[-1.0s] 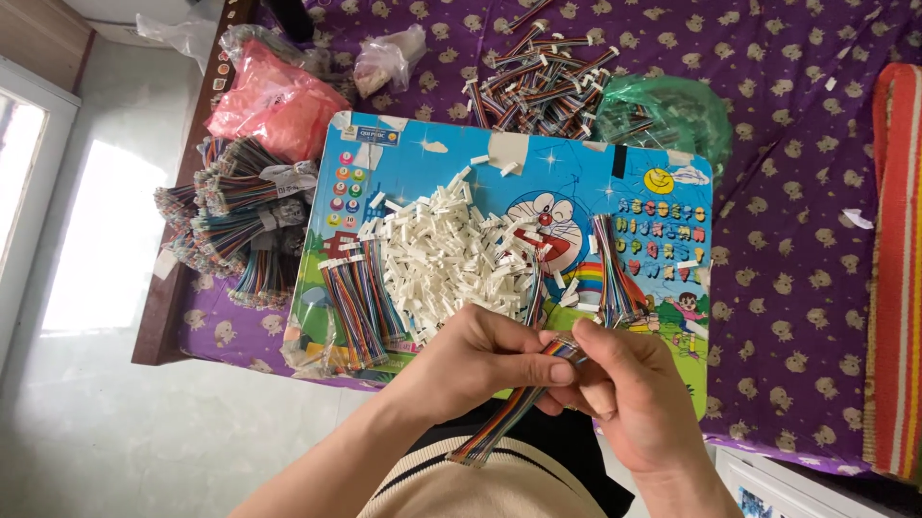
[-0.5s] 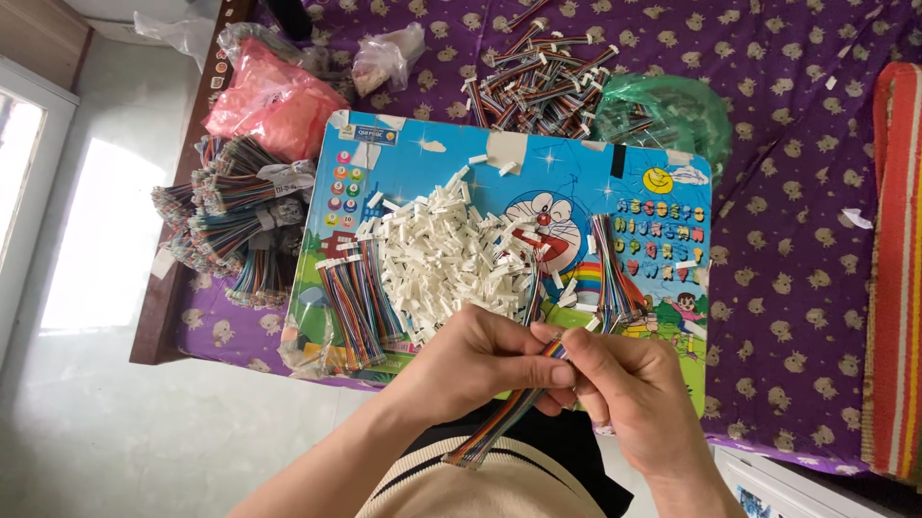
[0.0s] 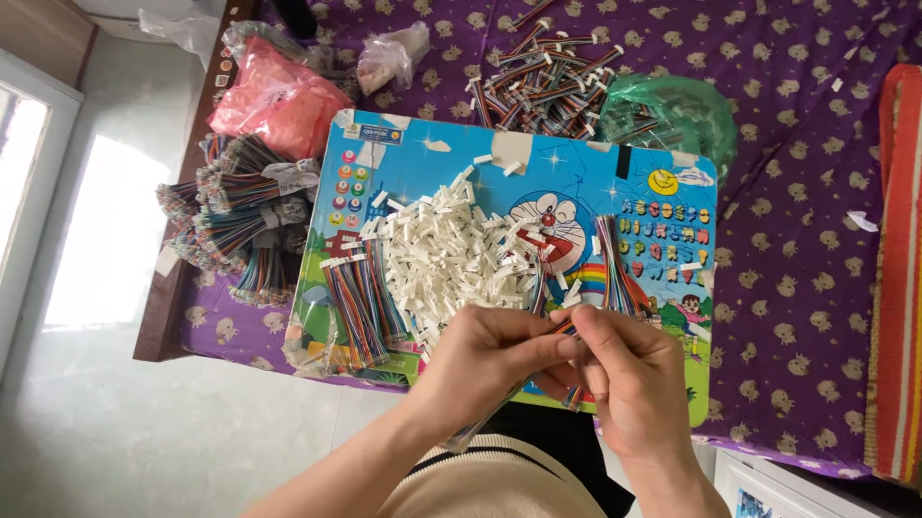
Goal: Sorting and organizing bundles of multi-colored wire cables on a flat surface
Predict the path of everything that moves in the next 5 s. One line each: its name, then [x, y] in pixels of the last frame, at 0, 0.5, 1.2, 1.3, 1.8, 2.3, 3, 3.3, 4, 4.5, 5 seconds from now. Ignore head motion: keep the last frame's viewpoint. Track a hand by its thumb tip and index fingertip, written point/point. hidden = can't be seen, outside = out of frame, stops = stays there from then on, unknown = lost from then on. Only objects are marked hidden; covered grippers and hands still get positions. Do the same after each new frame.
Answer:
multi-colored ribbon cable: [510, 391] [510, 383] [502, 369] [496, 367] [482, 388] [485, 396] [469, 416] [466, 411] [477, 399] [472, 395] [480, 382]
white plastic connector: hidden hidden hidden hidden [544, 363] [566, 393] [552, 402] [547, 399] [554, 395] [546, 393] [548, 378]
small bunch of white connectors: hidden hidden hidden hidden [579, 360] [583, 389] [596, 395] [595, 395] [604, 390] [596, 396] [596, 385]
left hand: [575, 347]/[584, 356] [562, 343]/[574, 373] [549, 350]/[555, 367] [542, 346]/[551, 355] [530, 390]/[530, 410] [533, 395]/[538, 408] [531, 411]/[525, 430] [528, 410]/[520, 428] [536, 406]/[523, 422] [526, 393]/[515, 423] [521, 383]/[499, 401]
right hand: [583, 315]/[556, 320] [586, 316]/[543, 322] [566, 324]/[567, 391] [587, 315]/[548, 300] [559, 373]/[540, 345] [544, 405]/[529, 387] [562, 404]/[541, 388] [557, 401]/[539, 384] [557, 395]/[544, 387] [546, 393]/[534, 389] [548, 384]/[544, 372]

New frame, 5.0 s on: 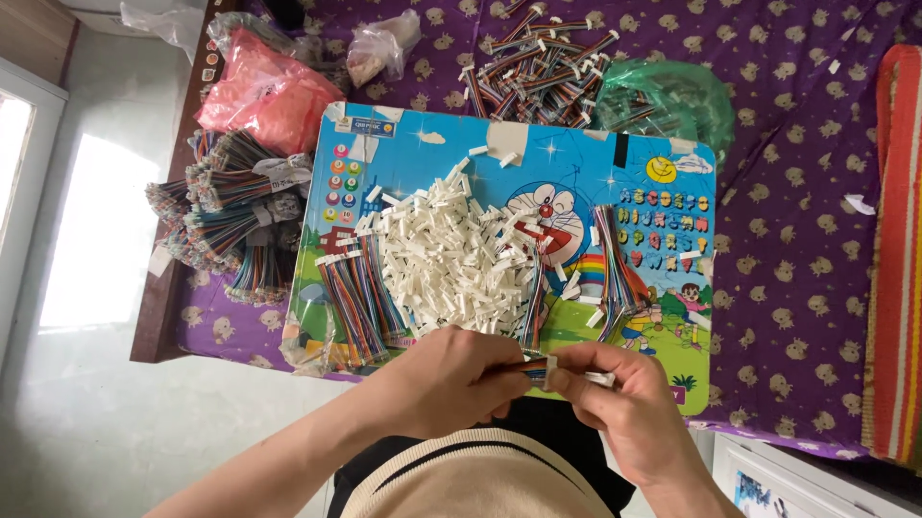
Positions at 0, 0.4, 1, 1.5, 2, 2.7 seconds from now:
multi-colored ribbon cable: [483, 378] [476, 374] [340, 315] hidden hidden hidden
white plastic connector: [550, 373] [534, 369] [331, 261] hidden hidden hidden
small bunch of white connectors: [599, 378] [580, 370] hidden hidden hidden hidden
left hand: [524, 379]/[502, 398] [514, 377]/[496, 399] [341, 280]/[320, 268] [389, 266]/[373, 248] [407, 274]/[392, 256] [412, 286]/[405, 267]
right hand: [551, 379]/[547, 366] [533, 375]/[529, 370] [632, 307]/[647, 304] [647, 313]/[660, 312] [659, 270]/[707, 266] [656, 271]/[681, 284]

